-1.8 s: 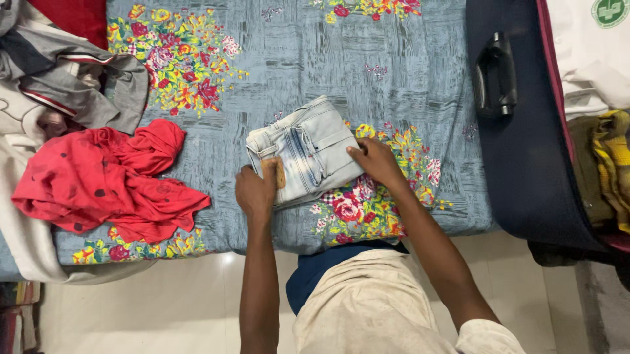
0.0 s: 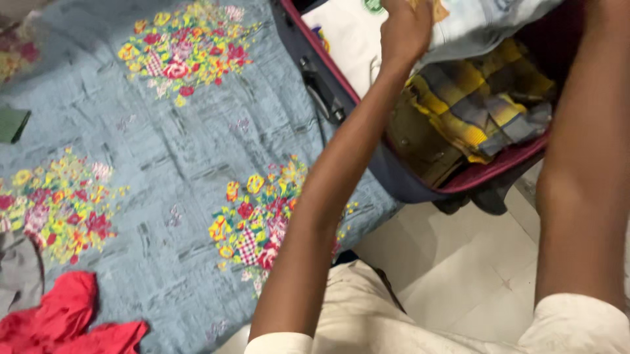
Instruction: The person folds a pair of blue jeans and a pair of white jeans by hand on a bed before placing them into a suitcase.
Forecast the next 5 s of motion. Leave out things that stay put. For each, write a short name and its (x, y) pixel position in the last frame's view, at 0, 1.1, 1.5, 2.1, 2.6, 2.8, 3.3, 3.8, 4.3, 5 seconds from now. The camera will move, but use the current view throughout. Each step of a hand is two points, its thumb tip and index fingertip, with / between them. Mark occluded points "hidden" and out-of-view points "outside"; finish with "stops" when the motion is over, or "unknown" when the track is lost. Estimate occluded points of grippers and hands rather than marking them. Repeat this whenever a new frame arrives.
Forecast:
folded light blue jeans: (477, 22) (446, 22) hidden hidden hidden hidden hidden hidden hidden hidden
white jeans: outside outside outside outside outside outside outside outside (44, 235) (170, 254)
grey shirt with red and dark stripes: (18, 270) (18, 270) (18, 270) (18, 270) (18, 270) (18, 270) (18, 270) (18, 270) (18, 270) (110, 200)
left hand: (422, 5)/(397, 3) (310, 132)/(302, 107) (218, 192)/(201, 179) (63, 319)/(20, 339) outside outside outside unknown
right hand: (506, 19)/outside (448, 52)/(457, 34) (271, 51)/(285, 38) (234, 211)/(222, 195) (233, 213)/(222, 196) (232, 212)/(220, 196) (232, 211)/(220, 195) (230, 210)/(219, 194) (230, 192)/(227, 188) (246, 261)/(226, 257)

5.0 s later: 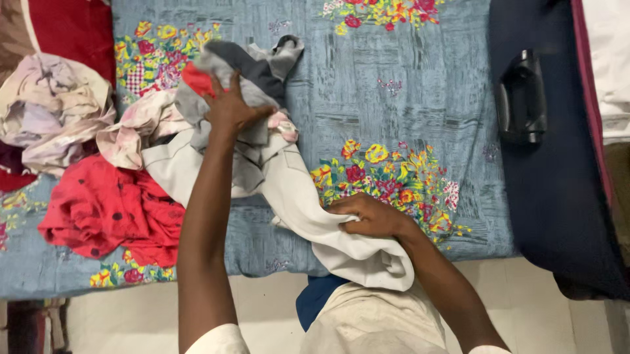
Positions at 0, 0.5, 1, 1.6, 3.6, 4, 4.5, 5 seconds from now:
white jeans: (295, 192) (278, 130) (338, 149) (394, 136) (373, 110) (371, 123) (368, 128) (359, 121)
grey shirt with red and dark stripes: (236, 98) (132, 98) (73, 156) (80, 169) stops
left hand: (270, 111)/(230, 63) (130, 125)/(80, 109) (102, 168)/(53, 164) (305, 208)/(301, 182) (268, 28)/outside (300, 232)/(276, 222) (334, 326)/(322, 313) (301, 178)/(285, 179)
right hand: (346, 229)/(328, 215) (378, 162)/(364, 143) (407, 115)/(401, 93) (493, 119)/(507, 95) (461, 40)/outside (428, 213)/(452, 189) (426, 197)/(433, 179) (461, 268)/(473, 251)

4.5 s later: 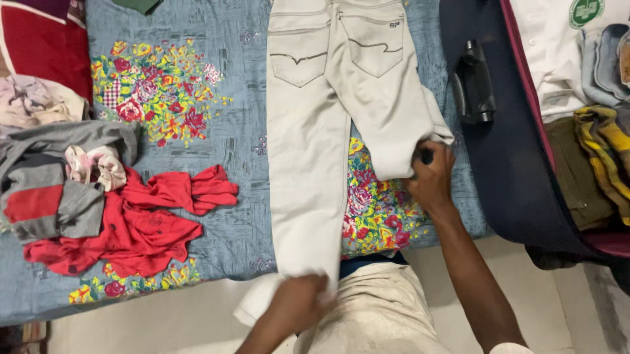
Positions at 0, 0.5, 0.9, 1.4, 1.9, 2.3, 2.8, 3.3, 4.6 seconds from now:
white jeans: (340, 108) (332, 104) (336, 91) (328, 85) (318, 78) (306, 70) (310, 76) (303, 94) (311, 82)
left hand: (326, 305)/(314, 294) (283, 167)/(268, 171) (257, 183)/(251, 189) (254, 67)/(243, 70) outside (254, 53)/(227, 32) (255, 168)/(231, 167) (236, 244)/(226, 231) (321, 101)/(315, 78)
right hand: (404, 172)/(409, 153) (444, 236)/(455, 220) (452, 231)/(463, 219) (400, 34)/(414, 17) outside (356, 33)/(365, 0) (346, 122)/(345, 95) (392, 135)/(392, 118) (351, 126)/(345, 115)

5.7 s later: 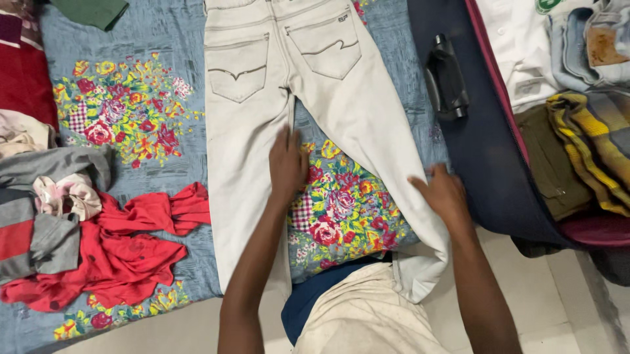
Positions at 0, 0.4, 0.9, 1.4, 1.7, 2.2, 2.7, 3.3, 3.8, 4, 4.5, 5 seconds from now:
white jeans: (290, 98) (299, 99) (288, 111) (302, 110) (291, 104) (292, 106) (293, 110) (301, 105) (294, 103) (294, 110) (258, 122) (221, 128)
left hand: (305, 151)/(296, 131) (376, 225)/(369, 220) (402, 215)/(408, 213) (413, 228)/(413, 228) (395, 233)/(389, 233) (261, 264)/(246, 266) (242, 281)/(230, 289) (247, 238)/(230, 235) (392, 221)/(368, 201) (417, 259)/(369, 210) (188, 179)/(155, 152) (82, 230)/(42, 213)
right hand: (412, 181)/(434, 175) (442, 229)/(454, 231) (460, 246)/(459, 231) (523, 273)/(528, 267) (449, 277)/(453, 271) (418, 233)/(424, 221) (296, 210)/(291, 182) (394, 154)/(408, 130) (440, 236)/(449, 224) (436, 223)/(435, 199) (347, 185)/(341, 170) (343, 186)/(342, 171)

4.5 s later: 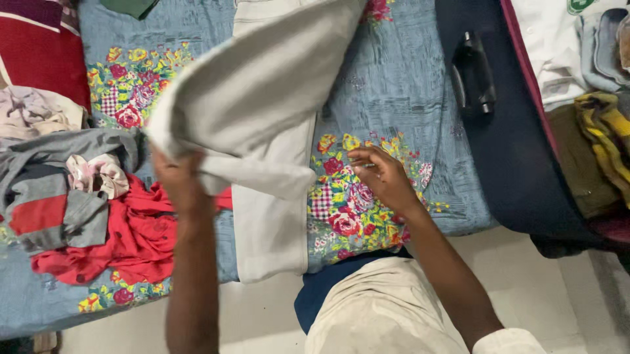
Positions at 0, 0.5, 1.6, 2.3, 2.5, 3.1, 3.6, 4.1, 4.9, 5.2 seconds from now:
white jeans: (271, 108) (233, 113) (252, 131) (251, 119) (249, 106) (273, 119) (272, 105) (289, 104) (248, 115) (237, 125)
left hand: (202, 157)/(171, 128) (94, 201)/(57, 182) (280, 194)/(254, 171) (227, 190)/(228, 179) (182, 214)/(190, 197) (252, 257)/(241, 261) (359, 127)/(361, 121) (247, 106)/(239, 107) (135, 54)/(136, 53) (112, 43)/(113, 30)
right hand: (356, 171)/(350, 157) (350, 176)/(349, 162) (300, 183)/(303, 182) (350, 206)/(358, 188) (384, 143)/(389, 131) (392, 218)/(384, 189) (451, 266)/(429, 234) (366, 78)/(363, 78) (258, 25)/(250, 33) (235, 51)/(248, 51)

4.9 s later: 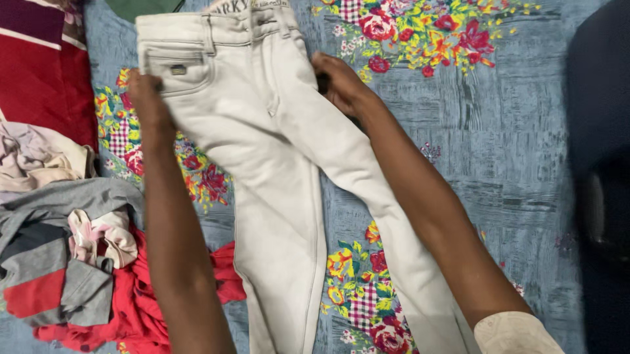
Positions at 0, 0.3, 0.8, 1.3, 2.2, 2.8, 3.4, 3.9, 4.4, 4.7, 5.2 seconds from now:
white jeans: (290, 157) (276, 170) (284, 162) (347, 135) (355, 144) (348, 199) (338, 177) (341, 173) (350, 185) (365, 186) (373, 193)
left hand: (156, 78)/(157, 77) (123, 86)/(124, 65) (140, 70)/(120, 42) (268, 62)/(235, 32) (361, 237)/(335, 200) (279, 351)/(250, 344) outside/(245, 351) outside (413, 349)/(389, 327) (439, 349)/(416, 332) outside
right hand: (314, 51)/(302, 56) (279, 71)/(295, 64) unknown

